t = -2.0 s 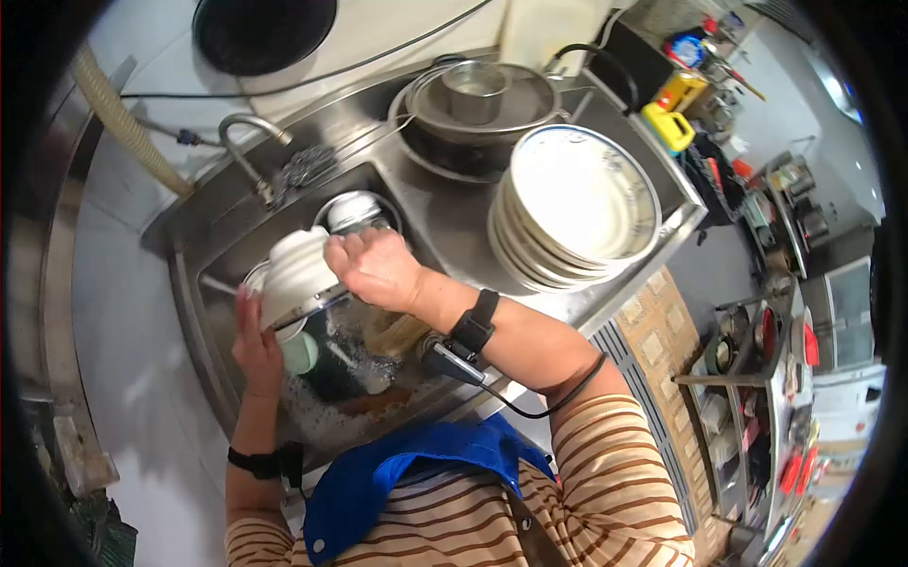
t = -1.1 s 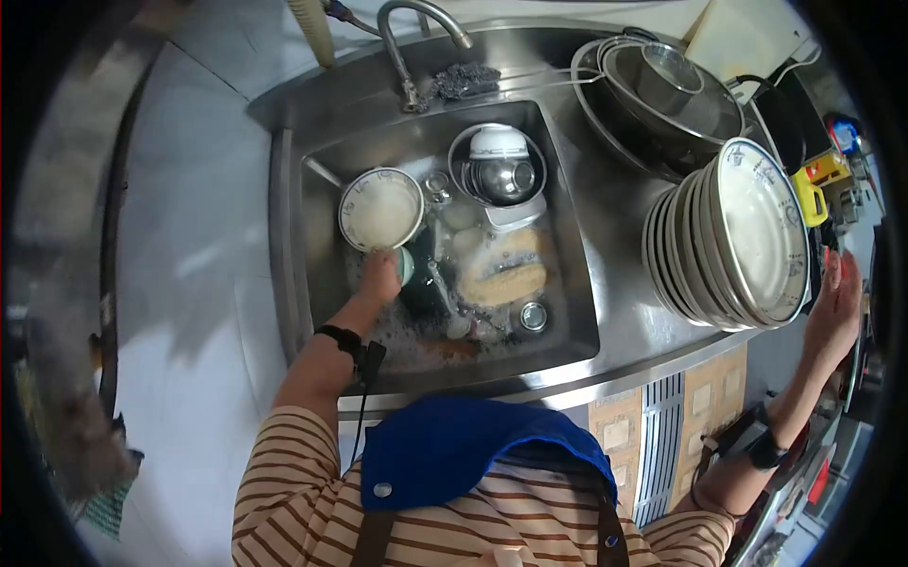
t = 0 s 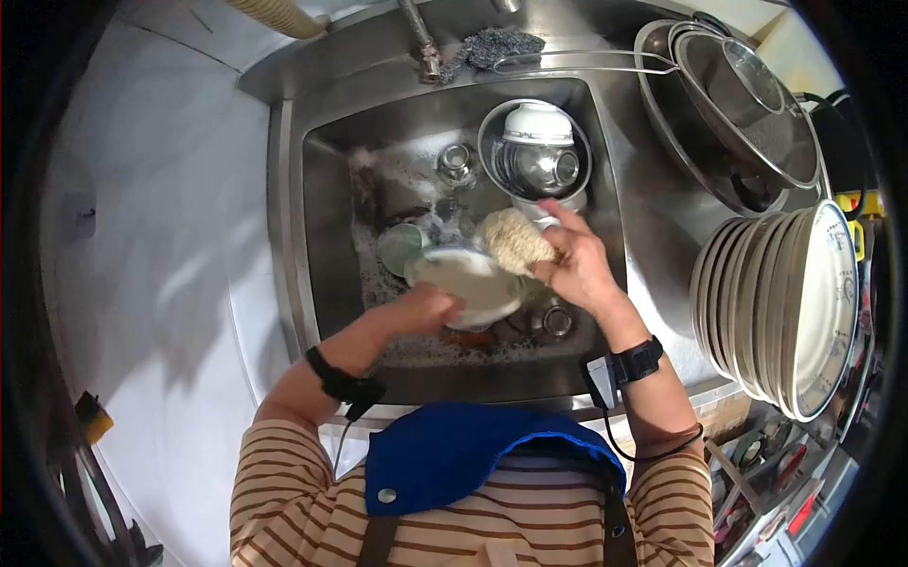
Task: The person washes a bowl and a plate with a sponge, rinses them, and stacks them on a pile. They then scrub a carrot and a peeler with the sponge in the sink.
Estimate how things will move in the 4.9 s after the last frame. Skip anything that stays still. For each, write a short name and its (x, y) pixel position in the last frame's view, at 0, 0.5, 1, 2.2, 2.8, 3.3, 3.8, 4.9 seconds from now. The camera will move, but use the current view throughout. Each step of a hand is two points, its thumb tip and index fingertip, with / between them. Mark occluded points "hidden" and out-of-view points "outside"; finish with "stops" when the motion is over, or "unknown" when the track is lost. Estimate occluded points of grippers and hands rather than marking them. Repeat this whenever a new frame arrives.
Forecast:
white bowl with blue-patterned rim: (465, 286) (498, 281) (495, 264) (483, 265) (487, 273) (478, 250) (476, 250) (497, 267)
long beige loofah sponge: (515, 242) (487, 246) (526, 251) (502, 270) (514, 299) (547, 271) (536, 263) (504, 260)
left hand: (452, 315)/(456, 310) (468, 260)/(467, 259) (475, 267)/(489, 265) (457, 294)/(450, 261) (453, 256)/(460, 261) (446, 264)/(442, 241) (444, 246)/(448, 262) (459, 284)/(465, 267)
right hand: (538, 268)/(537, 242) (492, 266)/(494, 251) (539, 262)/(538, 248) (455, 280)/(452, 266) (476, 302)/(477, 293) (509, 277)/(511, 268) (514, 267)/(513, 254) (458, 273)/(457, 266)

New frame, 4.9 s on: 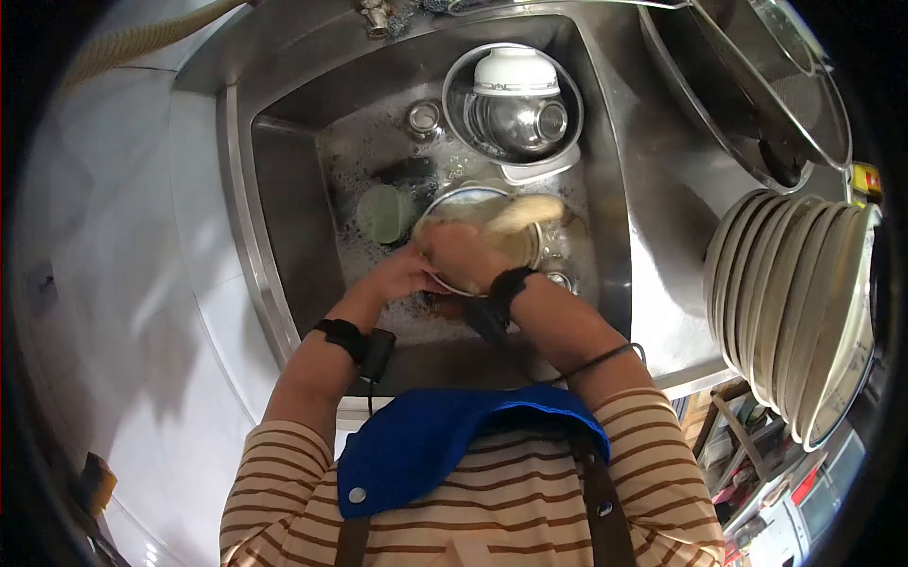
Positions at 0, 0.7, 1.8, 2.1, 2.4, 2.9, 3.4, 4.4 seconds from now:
white bowl with blue-patterned rim: (480, 238) (459, 230) (464, 207) (447, 287) (408, 224) (414, 242) (411, 238) (405, 265)
long beige loofah sponge: (490, 227) (518, 261) (485, 233) (483, 178) (500, 225) (519, 237) (451, 245) (490, 186)
left hand: (437, 262)/(444, 240) (419, 237)/(422, 235) (452, 263)/(458, 241) (407, 338)/(424, 311) (376, 264)/(381, 230) (365, 297)/(376, 273) (404, 267)/(406, 250) (383, 300)/(384, 275)
right hand: (437, 250)/(435, 241) (480, 270)/(479, 262) (448, 272)/(468, 219) (465, 194)/(466, 181) (475, 232)/(486, 198) (502, 211)/(500, 191) (455, 279)/(445, 246) (464, 211)/(459, 188)

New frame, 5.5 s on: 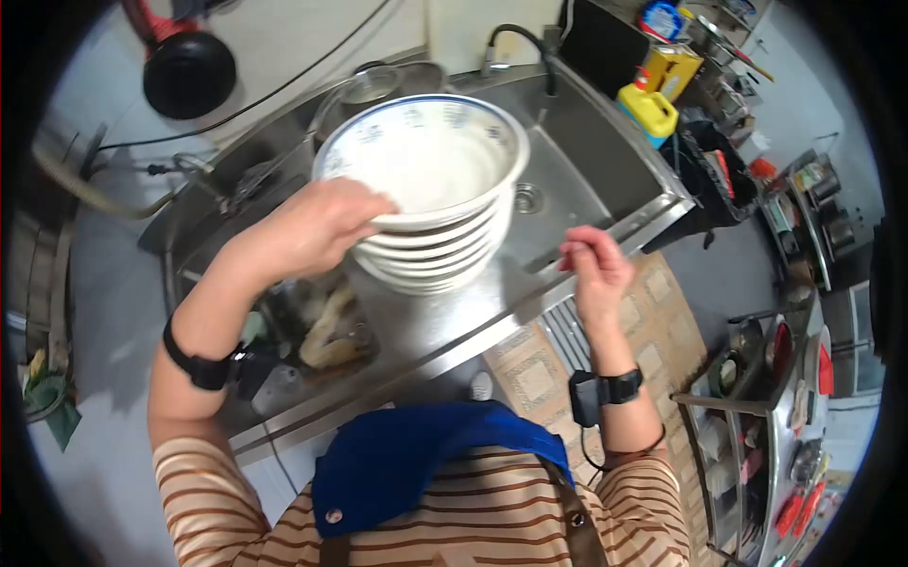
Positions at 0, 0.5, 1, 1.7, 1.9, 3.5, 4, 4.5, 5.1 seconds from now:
white bowl with blue-patterned rim: (423, 160) (410, 167) (410, 167) (410, 167) (410, 167) (543, 105) stops
stack of white blue-patterned bowls: (430, 238) (430, 238) (430, 238) (430, 238) (407, 207) (542, 118) stops
left hand: (367, 237)/(388, 216) (317, 237)/(323, 219) unknown
right hand: (572, 244)/(564, 235) (542, 228)/(531, 221) (572, 91)/(552, 77) (571, 92)/(565, 86) (488, 156)/(468, 183) (572, 137)/(563, 141) (567, 140)/(558, 145) (481, 205)/(482, 209) (286, 326)/(282, 290)

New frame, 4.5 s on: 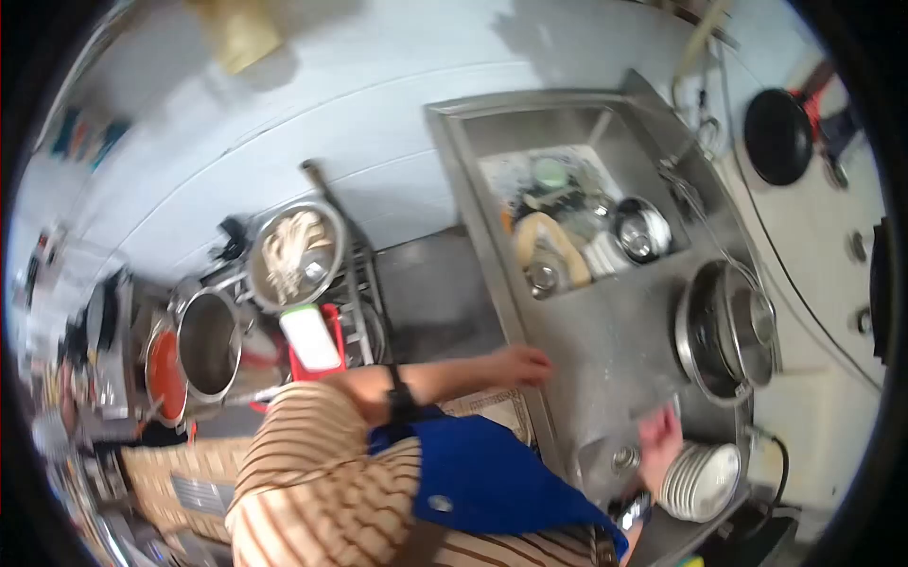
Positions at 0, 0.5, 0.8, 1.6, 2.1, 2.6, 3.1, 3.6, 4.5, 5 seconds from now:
long beige loofah sponge: (546, 241) (546, 241) (553, 241) (577, 258) (550, 247) (532, 255) (591, 190) (581, 233) (546, 246) (578, 221)
orange-brown wooden peeler: (506, 221) (506, 221) (506, 221) (534, 208) (550, 201) (563, 209) (593, 190) (579, 200) stops
left hand: (548, 375)/(551, 374) (520, 214)/(525, 217) (550, 158)/(551, 163) (503, 245)/(506, 250) (548, 199)/(557, 194) (559, 211)/(556, 209) (571, 193)/(574, 191) (553, 199)/(556, 196) (550, 187)/(556, 185) (550, 191)/(553, 194)
right hand: (662, 414)/(658, 416) (567, 210)/(597, 213) (524, 238)/(549, 227) (562, 258)/(581, 258) (583, 265)/(586, 280) (561, 281)/(572, 289) (585, 190)/(595, 191) (565, 191)/(566, 194) (579, 255)/(583, 257) (579, 189)/(583, 189)

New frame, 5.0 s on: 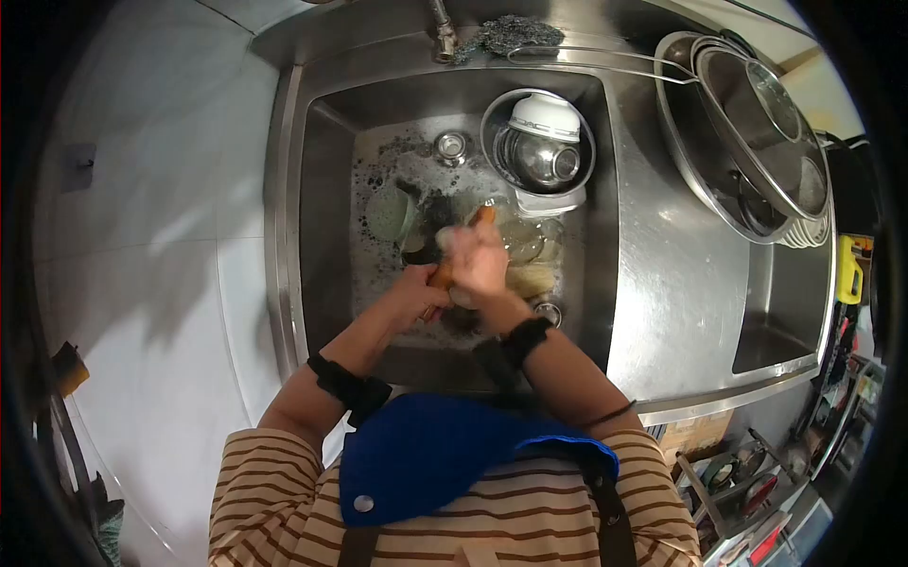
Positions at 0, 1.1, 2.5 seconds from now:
orange-brown wooden peeler: (461, 249) (471, 261) (466, 212)
left hand: (452, 301)/(453, 285) (454, 300)/(449, 285) (478, 266)/(468, 244)
right hand: (455, 241)/(455, 232) (513, 233)/(514, 227) (494, 280)/(510, 238)

